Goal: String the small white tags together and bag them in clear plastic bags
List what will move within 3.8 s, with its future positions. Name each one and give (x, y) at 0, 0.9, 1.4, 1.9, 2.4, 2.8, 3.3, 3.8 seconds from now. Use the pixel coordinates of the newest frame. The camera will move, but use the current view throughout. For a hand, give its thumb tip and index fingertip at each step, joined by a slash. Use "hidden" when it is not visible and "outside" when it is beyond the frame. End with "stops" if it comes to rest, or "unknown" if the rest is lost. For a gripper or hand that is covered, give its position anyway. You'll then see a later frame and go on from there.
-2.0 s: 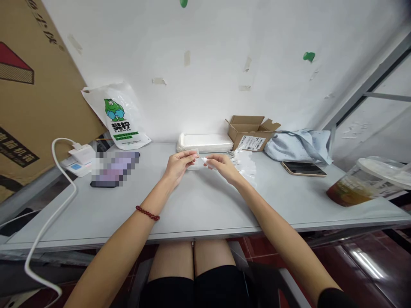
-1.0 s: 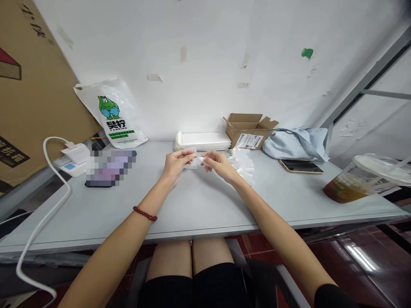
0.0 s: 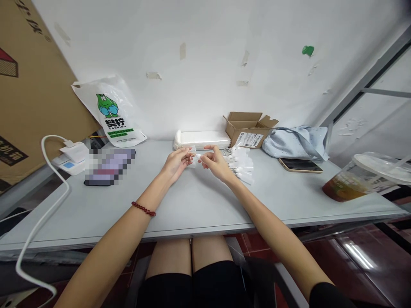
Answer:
small white tag with string: (198, 157) (197, 159) (196, 159) (185, 155) (187, 155) hidden hidden hidden
left hand: (192, 149)/(192, 148) (197, 154)/(194, 160) (196, 152)/(194, 158) (176, 151)/(175, 153) (179, 152)/(178, 154) (175, 152)/(177, 155) stops
right hand: (201, 156)/(205, 150) (201, 158)/(203, 152) (200, 157)/(202, 153) (219, 150)/(215, 151) (236, 152)/(229, 152) (247, 152)/(239, 150) (253, 159)/(244, 155) (243, 159)/(240, 153)

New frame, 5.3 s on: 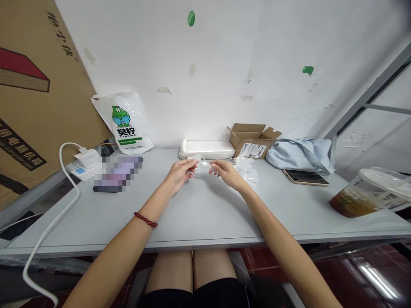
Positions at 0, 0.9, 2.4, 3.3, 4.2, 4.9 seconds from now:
small white tag with string: (206, 165) (206, 166) (206, 164) (203, 170) (204, 166) (192, 166)
left hand: (198, 161)/(198, 163) (198, 159)/(199, 161) (199, 159)/(199, 160) (201, 162)/(201, 166) (194, 159)/(193, 164) (184, 163)/(183, 164)
right hand: (212, 165)/(207, 167) (212, 163)/(208, 165) (212, 161)/(208, 167) (207, 167)/(204, 170) (216, 158)/(215, 160) (237, 161)/(232, 159)

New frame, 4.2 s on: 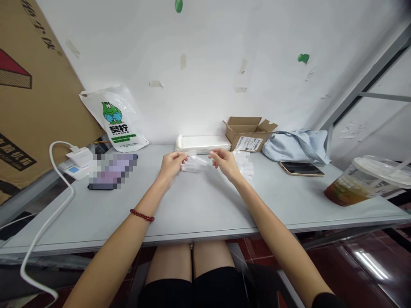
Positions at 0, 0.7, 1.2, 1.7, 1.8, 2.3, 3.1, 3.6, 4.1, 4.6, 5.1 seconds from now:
small white tag with string: (199, 161) (188, 161) hidden hidden hidden hidden hidden hidden hidden hidden hidden
small white tag with string: hidden hidden (225, 161) (216, 153) (211, 155) (205, 161) (204, 161) (203, 161) (204, 162) (201, 164) (199, 168)
left hand: (188, 154)/(188, 159) (179, 159)/(179, 160) (175, 158)/(175, 159) unknown
right hand: (210, 152)/(210, 154) (233, 155)/(227, 153) (225, 161)/(224, 160) (216, 156)/(215, 155) (213, 155)/(211, 156) (207, 158)/(205, 164) (206, 157)/(204, 162) (205, 157)/(204, 163) (205, 157)/(204, 164) (204, 159)/(204, 166) (202, 162)/(202, 168)

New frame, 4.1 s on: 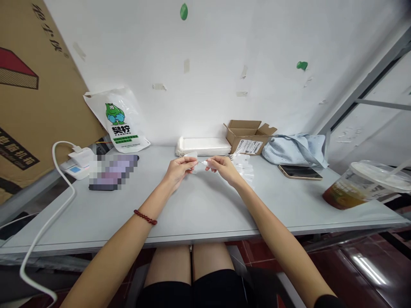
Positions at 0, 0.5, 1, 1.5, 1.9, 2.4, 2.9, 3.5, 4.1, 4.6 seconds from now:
small white tag with string: (205, 163) (203, 166) (201, 170) (202, 168) (202, 168) (193, 170) (190, 171) (189, 171) hidden hidden
left hand: (199, 163)/(196, 161) (199, 164)/(196, 163) (200, 167)/(194, 167) (199, 165)/(199, 164) (200, 164)/(198, 170) (184, 162)/(183, 165) (183, 164)/(181, 167) (185, 165)/(185, 168) (194, 175)/(191, 179) (194, 175)/(192, 178)
right hand: (207, 159)/(206, 165) (206, 161)/(205, 168) (204, 163)/(203, 169) (204, 162)/(204, 169) (204, 162)/(204, 168) (203, 168)/(201, 167) (199, 171)/(198, 169) (198, 175)/(195, 169) (231, 156)/(226, 155) (239, 155)/(233, 150)

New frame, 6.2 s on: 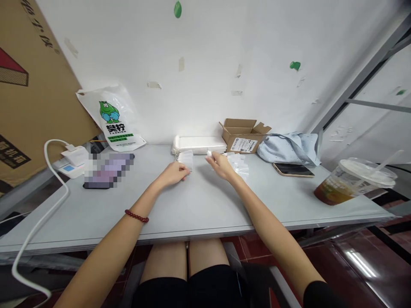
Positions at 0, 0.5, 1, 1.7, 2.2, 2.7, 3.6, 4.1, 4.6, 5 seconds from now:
small white tag with string: (209, 154) (199, 162) (197, 163) (195, 164) (194, 165) (193, 165) (195, 168) (193, 167) (191, 166) (187, 167)
left hand: (190, 172)/(189, 176) (193, 162)/(191, 164) (193, 161)/(191, 163) (191, 164)/(191, 165) (191, 164)/(191, 165) (190, 164)/(191, 164) (194, 166)/(190, 170) (193, 168)/(191, 169) (188, 167)/(185, 171) (179, 169)/(176, 172)
right hand: (207, 155)/(213, 162) (199, 162)/(204, 169) (198, 163)/(204, 170) (196, 164)/(203, 171) (197, 164)/(204, 172) (197, 164)/(203, 172) (196, 168)/(203, 174) (194, 167)/(200, 174) (190, 171)/(192, 170) (195, 173)/(193, 168)

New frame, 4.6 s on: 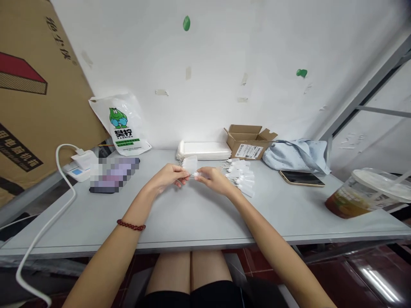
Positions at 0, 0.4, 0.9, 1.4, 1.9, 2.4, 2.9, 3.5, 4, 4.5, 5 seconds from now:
small white tag with string: (196, 175) (193, 175) (191, 181) (193, 183) (193, 183) (193, 183) (193, 183) (193, 183) hidden hidden hidden
small white tag with string: hidden hidden hidden (232, 172) (221, 170) (203, 173) (200, 174) stops
left hand: (193, 174)/(190, 179) (184, 176)/(181, 179) (182, 183)/(180, 184) (183, 181)/(180, 183) (176, 164)/(173, 171) (195, 164)/(194, 172) (197, 168)/(193, 176) (197, 169)/(193, 177) (197, 169)/(193, 178) (198, 172)/(193, 180) (199, 172)/(194, 180)
right hand: (195, 178)/(197, 177) (199, 180)/(198, 175) (199, 183)/(198, 180) (231, 175)/(231, 171) (221, 172)/(217, 170) (205, 172)/(201, 175) (202, 173)/(199, 175) stops

